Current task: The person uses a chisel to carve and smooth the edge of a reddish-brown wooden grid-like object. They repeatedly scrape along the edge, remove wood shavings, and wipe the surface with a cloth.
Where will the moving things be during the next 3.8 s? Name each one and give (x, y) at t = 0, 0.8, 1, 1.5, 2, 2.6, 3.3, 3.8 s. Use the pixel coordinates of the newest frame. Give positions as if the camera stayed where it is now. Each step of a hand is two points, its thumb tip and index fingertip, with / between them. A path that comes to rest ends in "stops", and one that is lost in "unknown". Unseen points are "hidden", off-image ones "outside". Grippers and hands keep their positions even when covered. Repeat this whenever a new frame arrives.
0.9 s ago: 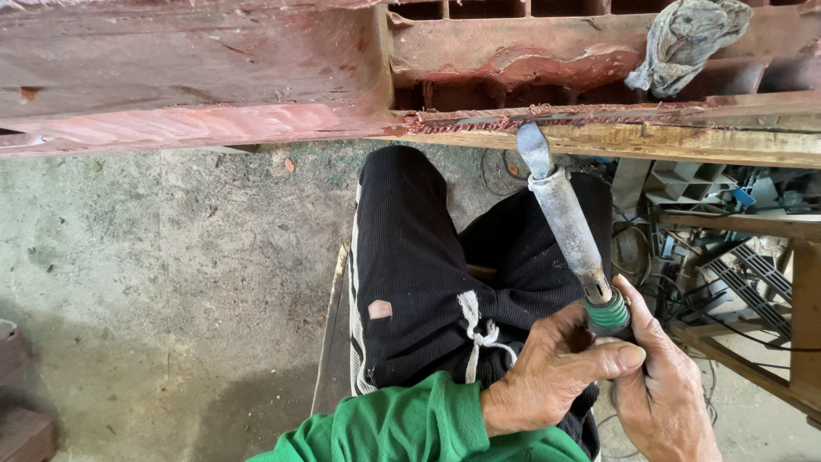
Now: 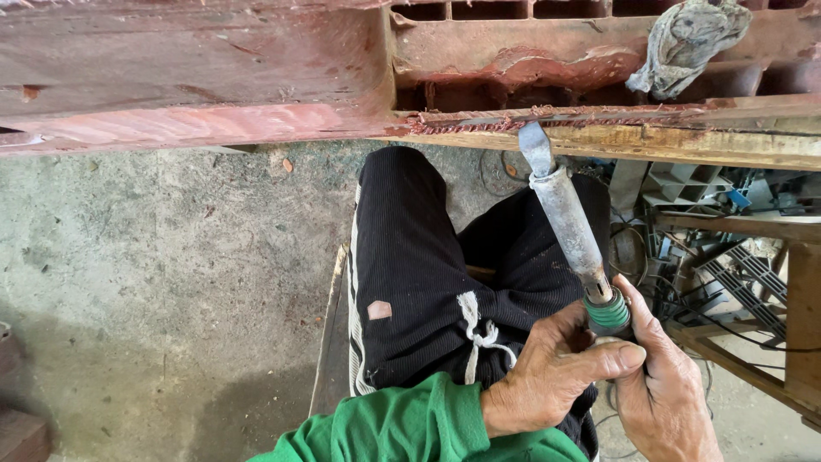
metal chisel-tipped soldering iron with green handle: (575, 237) (552, 245) (562, 243) (560, 239) (644, 286) (609, 267) (573, 242) (560, 241)
left hand: (629, 355)/(630, 322) (607, 347)/(608, 325) (614, 350)/(614, 332) (615, 343)/(615, 323) (619, 362)/(625, 337) (613, 374)/(625, 354) (594, 341)/(606, 335) (602, 335)/(613, 331)
right hand: (626, 343)/(628, 279) (591, 334)/(601, 287) (597, 336)/(608, 290) (595, 332)/(607, 283) (603, 340)/(612, 294) (576, 338)/(585, 292) (590, 342)/(606, 290) (589, 340)/(608, 285)

